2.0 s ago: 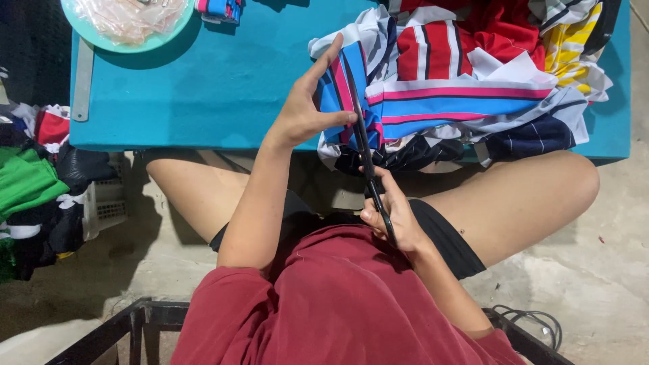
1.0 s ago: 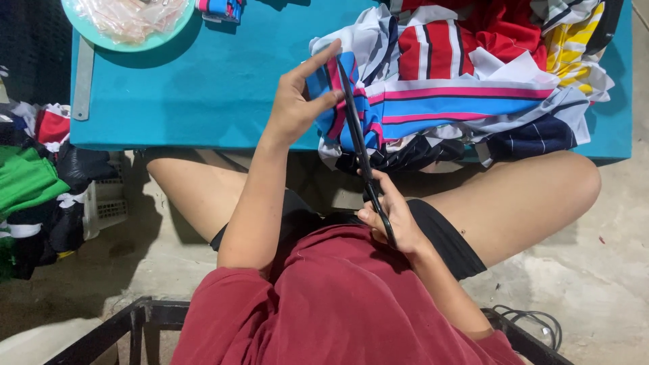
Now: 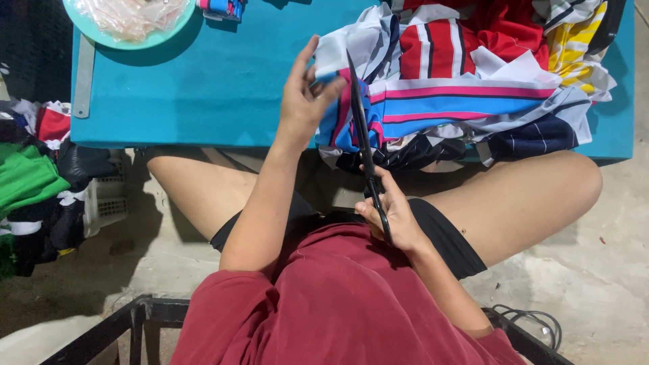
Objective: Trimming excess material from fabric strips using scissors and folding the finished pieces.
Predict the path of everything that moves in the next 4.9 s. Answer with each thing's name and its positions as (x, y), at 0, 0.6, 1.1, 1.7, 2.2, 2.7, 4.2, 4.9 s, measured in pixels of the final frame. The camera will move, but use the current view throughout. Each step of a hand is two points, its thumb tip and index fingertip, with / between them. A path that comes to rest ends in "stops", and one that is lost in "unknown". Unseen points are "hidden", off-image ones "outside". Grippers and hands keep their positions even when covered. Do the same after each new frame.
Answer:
black tailor scissors: (367, 157) (367, 149) (363, 147) (359, 126) (393, 47) (435, 50) (463, 54) (463, 54)
blue and pink fabric strip: (333, 106) (347, 106) (346, 107) (347, 108) (347, 98) (347, 121) (428, 119) (396, 47)
left hand: (344, 85)/(318, 42) (341, 83)/(351, 74) (339, 86)/(351, 78) (345, 83)/(355, 80) (359, 63)/(356, 63) (354, 106)/(323, 114) (439, 103)/(463, 104) outside
right hand: (356, 206)/(359, 170) (355, 203)/(358, 162) (351, 196)/(355, 159) (345, 177)/(360, 139) (377, 88)/(395, 47) (438, 90)/(455, 54) (420, 129)/(441, 56) (425, 112)/(414, 107)

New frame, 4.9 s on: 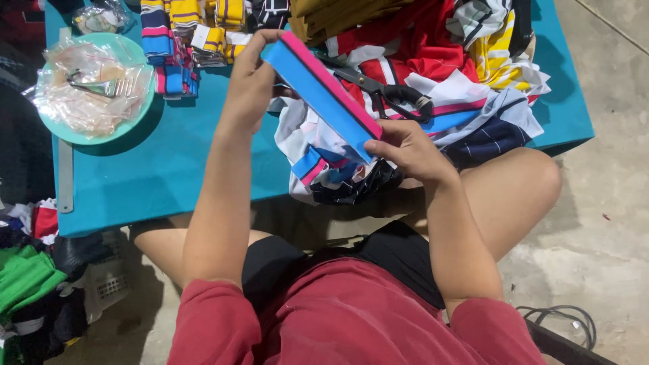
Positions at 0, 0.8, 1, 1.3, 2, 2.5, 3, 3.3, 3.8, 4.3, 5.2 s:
blue and pink fabric strip: (324, 93) (280, 125) (264, 134) (275, 145) (323, 126) (356, 101) (277, 80) (263, 117) (284, 135) (264, 150) (322, 131)
left hand: (282, 48)/(291, 41) (196, 116)/(201, 89) (170, 128)/(172, 107) (209, 146)/(195, 118) (335, 115)/(344, 107) (373, 99)/(346, 74) (159, 29)/(120, 9) (182, 103)/(179, 95) (285, 144)/(279, 120) (305, 133)/(317, 127) (299, 154)/(296, 143)
right hand: (365, 144)/(357, 140) (353, 153)/(352, 155) (346, 152)/(344, 154) (340, 144)/(334, 145) (337, 153)/(329, 110) (334, 157)/(330, 148) (378, 145)/(375, 141) (333, 135)/(333, 131) (321, 144)/(317, 138) (322, 153)/(315, 129) (387, 96)/(390, 101)

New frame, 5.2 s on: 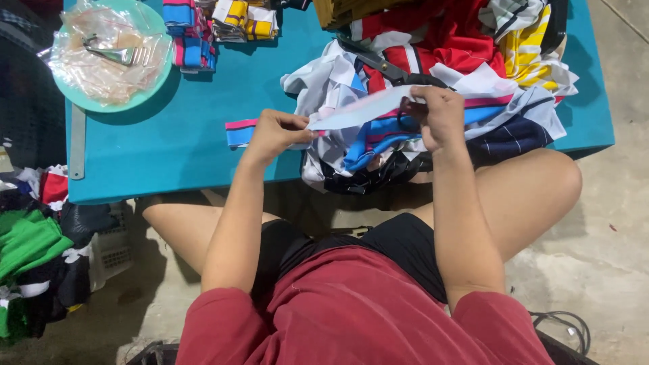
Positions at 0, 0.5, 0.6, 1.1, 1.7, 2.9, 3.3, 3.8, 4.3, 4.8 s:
blue and pink fabric strip: (340, 118) (340, 131) (319, 125) (302, 124) (305, 123) (354, 104) (331, 114) (319, 124) (311, 126) (306, 122)
left hand: (314, 139)/(311, 128) (292, 95)/(287, 98) (315, 97)/(308, 101) (367, 103)/(373, 92) (377, 128)/(390, 97) (275, 116)/(280, 101) (222, 132)/(228, 102) (217, 137)/(221, 124) (217, 133)/(207, 120) (201, 130)/(201, 128)
right hand: (409, 86)/(412, 92) (422, 84)/(423, 92) (396, 91)/(398, 98) (369, 104)/(369, 101) (384, 93)/(375, 111) (456, 81)/(449, 100) (453, 92)/(446, 106) (430, 102)/(421, 109) (424, 104)/(416, 114) (416, 103)/(411, 107)

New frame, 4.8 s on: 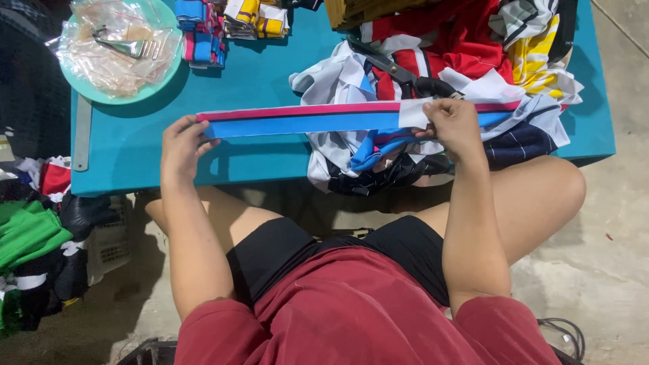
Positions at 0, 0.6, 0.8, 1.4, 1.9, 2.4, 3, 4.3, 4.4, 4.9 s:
blue and pink fabric strip: (312, 120) (358, 116) (338, 124) (350, 119) (403, 149) (359, 123) (364, 126) (354, 144) (349, 142) (352, 135)
left hand: (206, 123)/(207, 122) (364, 107)/(364, 98) (399, 111)/(397, 105) (413, 134)/(403, 113) (384, 157)/(385, 156) (315, 127)/(311, 120) (354, 119)/(346, 115) (345, 144)/(338, 139) (337, 141)/(333, 134) (350, 138)/(350, 132)
right hand: (424, 104)/(418, 108) (396, 105)/(392, 112) (401, 102)/(394, 111) (403, 101)/(400, 117) (422, 130)/(420, 140) (412, 113)/(408, 121) (373, 118)/(372, 124) (370, 134)/(367, 142) (368, 134)/(366, 142) (356, 125)/(353, 138)

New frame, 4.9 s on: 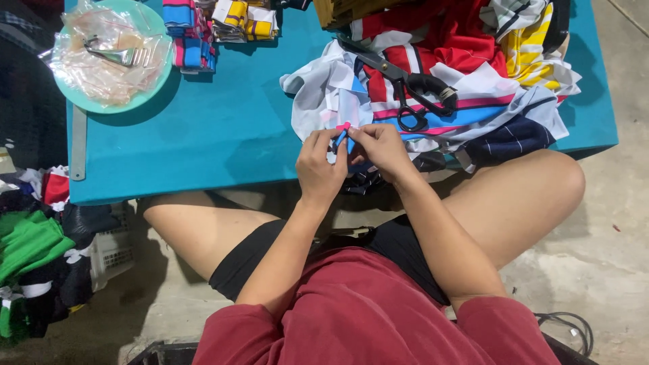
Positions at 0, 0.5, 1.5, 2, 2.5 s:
blue and pink fabric strip: (344, 137) (341, 136) (228, 69) (191, 33) (189, 40)
left hand: (341, 140)/(341, 134) (331, 131)/(326, 126) (207, 96)/(209, 96) (208, 96)/(213, 96) (208, 99)/(215, 100)
right hand: (347, 127)/(345, 139) (344, 128)/(343, 135) (232, 69)/(234, 68) (192, 30)/(198, 30) (190, 42)/(202, 23)

